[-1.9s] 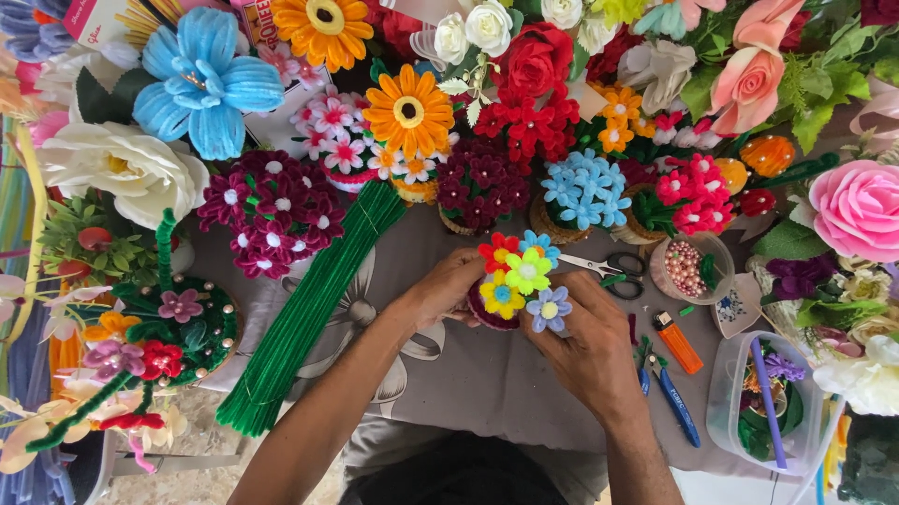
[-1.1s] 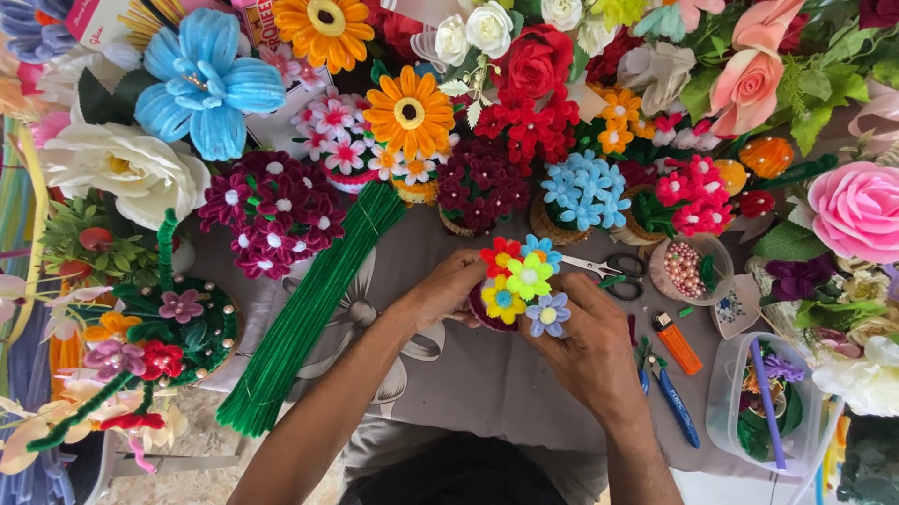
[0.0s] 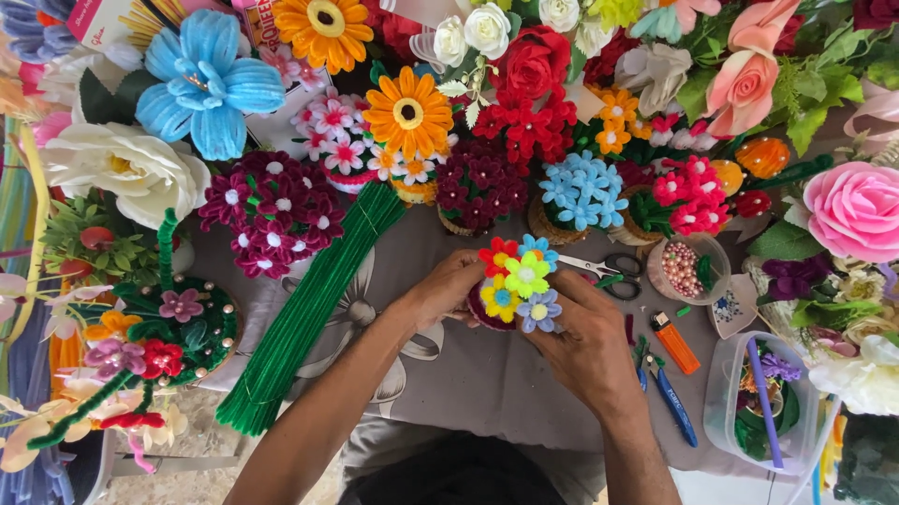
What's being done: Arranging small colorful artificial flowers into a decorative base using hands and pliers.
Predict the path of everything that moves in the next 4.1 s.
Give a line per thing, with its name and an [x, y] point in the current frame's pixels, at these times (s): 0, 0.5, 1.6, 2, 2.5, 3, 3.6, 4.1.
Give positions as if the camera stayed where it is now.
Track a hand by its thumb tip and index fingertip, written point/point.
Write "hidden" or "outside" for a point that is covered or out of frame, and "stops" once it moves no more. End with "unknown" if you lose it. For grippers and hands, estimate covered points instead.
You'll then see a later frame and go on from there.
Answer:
small maroon pot of multicolored pipe-cleaner flowers: [513, 286] [513, 286] [513, 283] [513, 284] [515, 283] [512, 282] [512, 271] [517, 264]
left hand: [500, 261]/[501, 286] [502, 262]/[491, 293] [498, 263]/[500, 284] [493, 267]/[498, 285] [500, 259]/[496, 288] [496, 262]/[497, 283] [495, 259]/[508, 279] [496, 259]/[518, 242]
right hand: [505, 304]/[524, 314] [517, 324]/[523, 291] [506, 302]/[526, 317] [505, 308]/[525, 320] [517, 320]/[522, 299] [521, 322]/[523, 301] [540, 308]/[551, 298] [512, 301]/[533, 335]

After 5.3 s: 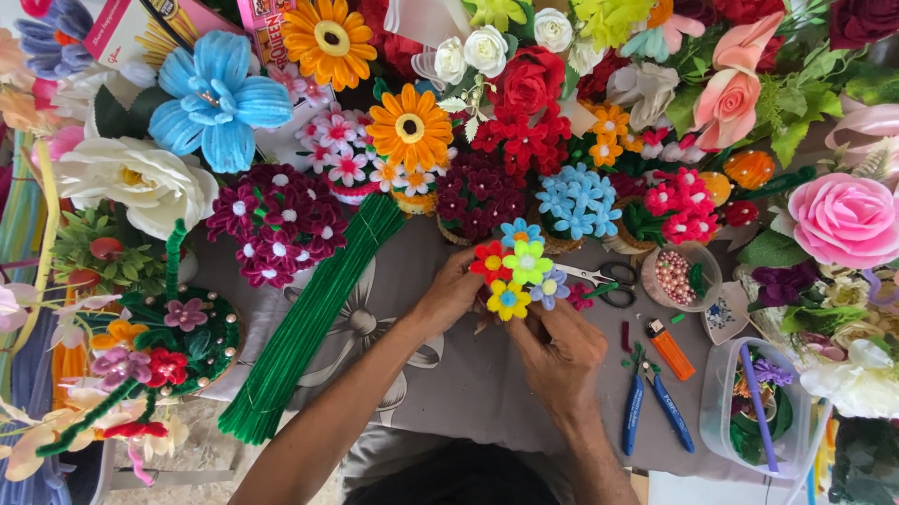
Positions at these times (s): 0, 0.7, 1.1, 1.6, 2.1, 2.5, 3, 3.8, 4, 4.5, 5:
small maroon pot of multicolored pipe-cleaner flowers: [515, 272] [507, 276] [506, 288] [507, 291] [507, 291] [507, 290] [507, 289] [507, 292] [506, 294] [505, 297] [464, 318]
left hand: [497, 263]/[513, 270] [493, 254]/[506, 299] [498, 262]/[512, 288] [498, 263]/[502, 297] [496, 266]/[496, 298] [496, 265]/[497, 292] [497, 264]/[501, 288] [498, 265]/[502, 290] [498, 260]/[512, 288] [495, 264]/[511, 279] [470, 262]/[491, 286]
right hand: [511, 310]/[530, 329] [535, 316]/[548, 308] [526, 327]/[529, 305] [517, 330]/[518, 286] [514, 328]/[519, 308] [505, 320]/[516, 314] [508, 319]/[517, 314] [513, 340]/[512, 296] [514, 331]/[516, 311] [518, 336]/[514, 318] [480, 398]/[520, 272]

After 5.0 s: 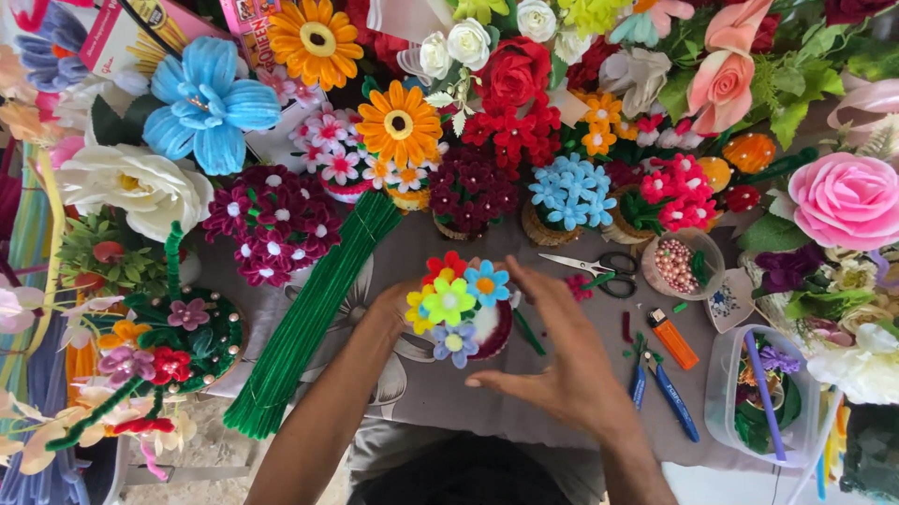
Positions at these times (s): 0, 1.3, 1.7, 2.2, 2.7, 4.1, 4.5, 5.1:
small maroon pot of multicolored pipe-cleaner flowers: [461, 311] [481, 263] [486, 262] [487, 260] [491, 258] [499, 266] stops
white pipe-cleaner flower with pink center and green stem: [523, 321] [523, 321] [503, 323] [504, 328] [541, 314] [430, 282] [431, 288] [439, 306]
left hand: [465, 255]/[487, 278] [465, 250]/[498, 275] [467, 247]/[501, 272] [468, 246]/[502, 267] [472, 246]/[511, 267] [479, 244]/[512, 270] [477, 246]/[514, 267] [473, 242]/[511, 245]
right hand: [470, 388]/[506, 262] [534, 347]/[542, 336] [531, 353]/[540, 361] [538, 361]/[530, 350] [560, 349]/[562, 314] [504, 304]/[516, 294] [502, 307]/[510, 286] [503, 319]/[513, 292]

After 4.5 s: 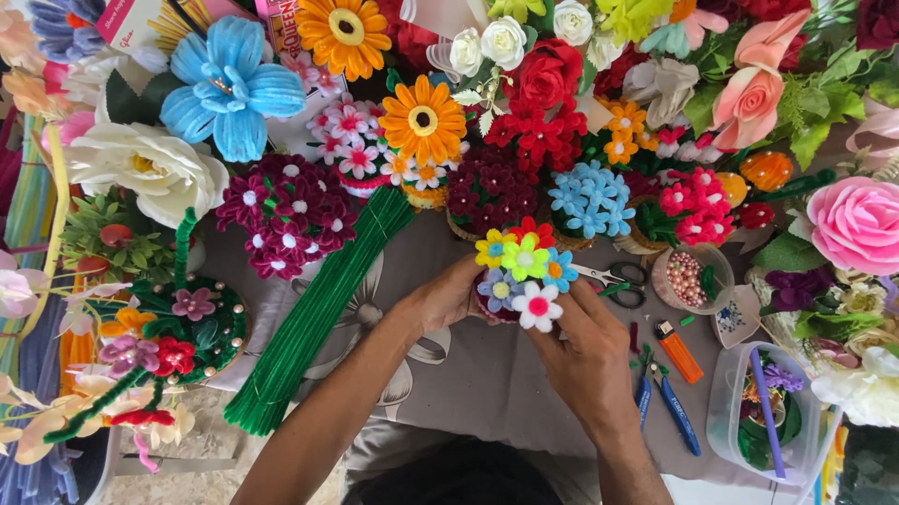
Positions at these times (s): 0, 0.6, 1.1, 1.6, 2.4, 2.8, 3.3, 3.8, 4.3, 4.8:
small maroon pot of multicolored pipe-cleaner flowers: [517, 272] [516, 278] [516, 266] [537, 253] [538, 260] [558, 272] [573, 268] [573, 269] [570, 272] [560, 261]
white pipe-cleaner flower with pink center and green stem: [538, 309] [532, 324] [577, 324] [567, 319] [573, 325] stops
left hand: [496, 250]/[528, 272] [493, 245]/[527, 250] [489, 243]/[523, 253] [505, 240]/[536, 245] [509, 258]/[514, 222] [513, 254]/[519, 242] [531, 271]/[532, 239] [531, 282]/[544, 235] [531, 286]/[540, 233] [529, 296]/[523, 235]
right hand: [523, 314]/[532, 293] [521, 326]/[533, 299] [533, 312]/[541, 315] [573, 357]/[574, 358] [557, 344]/[568, 336] [521, 323]/[569, 269] [553, 313]/[574, 275] [556, 309]/[570, 274] [558, 309]/[566, 279] [569, 300]/[579, 259]

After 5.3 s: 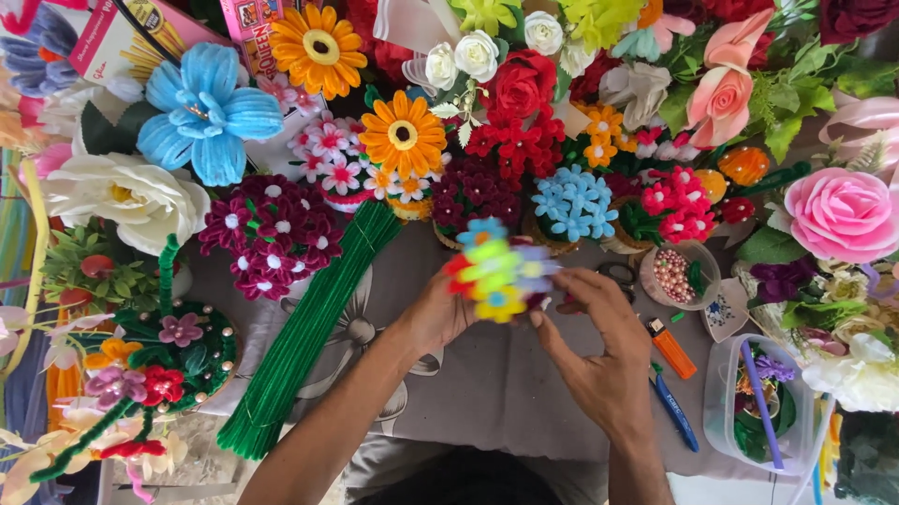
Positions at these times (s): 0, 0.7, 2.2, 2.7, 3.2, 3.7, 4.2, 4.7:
small maroon pot of multicolored pipe-cleaner flowers: [500, 274] [512, 284] [529, 247] [525, 248] [525, 244] [525, 255] [516, 253] [515, 250]
left hand: [482, 263]/[517, 252] [480, 264]/[518, 280] [509, 289]/[520, 253] [508, 288]/[510, 249] [514, 287]/[507, 244] [522, 298]/[515, 250] [526, 300]/[509, 235] [535, 290]/[517, 241]
right hand: [539, 317]/[554, 274] [503, 338]/[545, 263] [527, 293]/[571, 266] [528, 280]/[558, 270] [530, 264]/[540, 274] [526, 290]/[535, 287] [522, 292]/[538, 277] [505, 273]/[517, 273]

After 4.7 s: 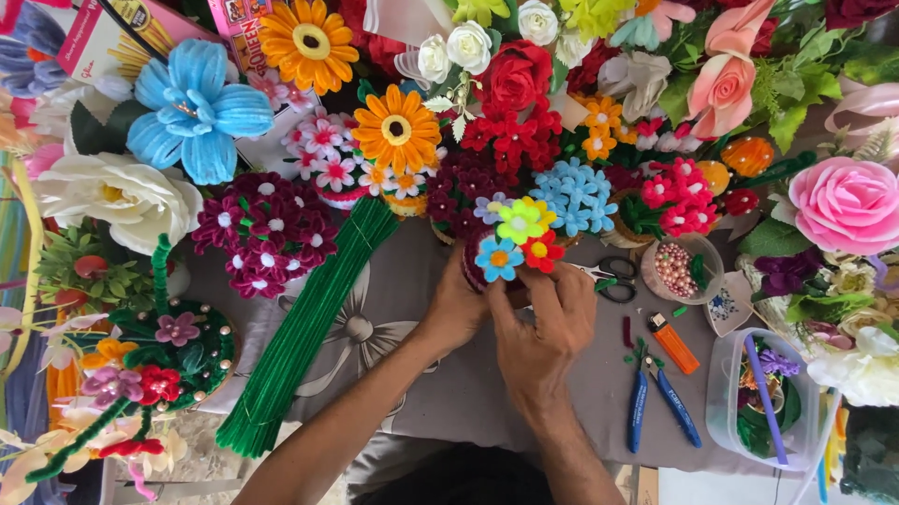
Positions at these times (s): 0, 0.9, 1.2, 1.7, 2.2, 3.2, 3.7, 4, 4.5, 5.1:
small maroon pot of multicolored pipe-cleaner flowers: [511, 245] [512, 244] [513, 243] [515, 245] [514, 245] [515, 246] [509, 250] [511, 259] [510, 283] [500, 351]
left hand: [532, 286]/[514, 236] [531, 287]/[518, 242] [533, 282]/[521, 244] [534, 286]/[517, 239] [532, 286]/[515, 238] [531, 282]/[515, 238] [529, 288]/[509, 227] [514, 310]/[506, 236] [504, 327]/[515, 255] [467, 366]/[531, 307]
right hand: [501, 269]/[513, 269] [512, 267]/[517, 273] [514, 267]/[516, 276] [515, 266]/[518, 275] [511, 268]/[522, 274] [512, 270]/[518, 282] [512, 275]/[518, 281] [527, 296]/[552, 283] [513, 319]/[550, 296] [530, 391]/[534, 296]

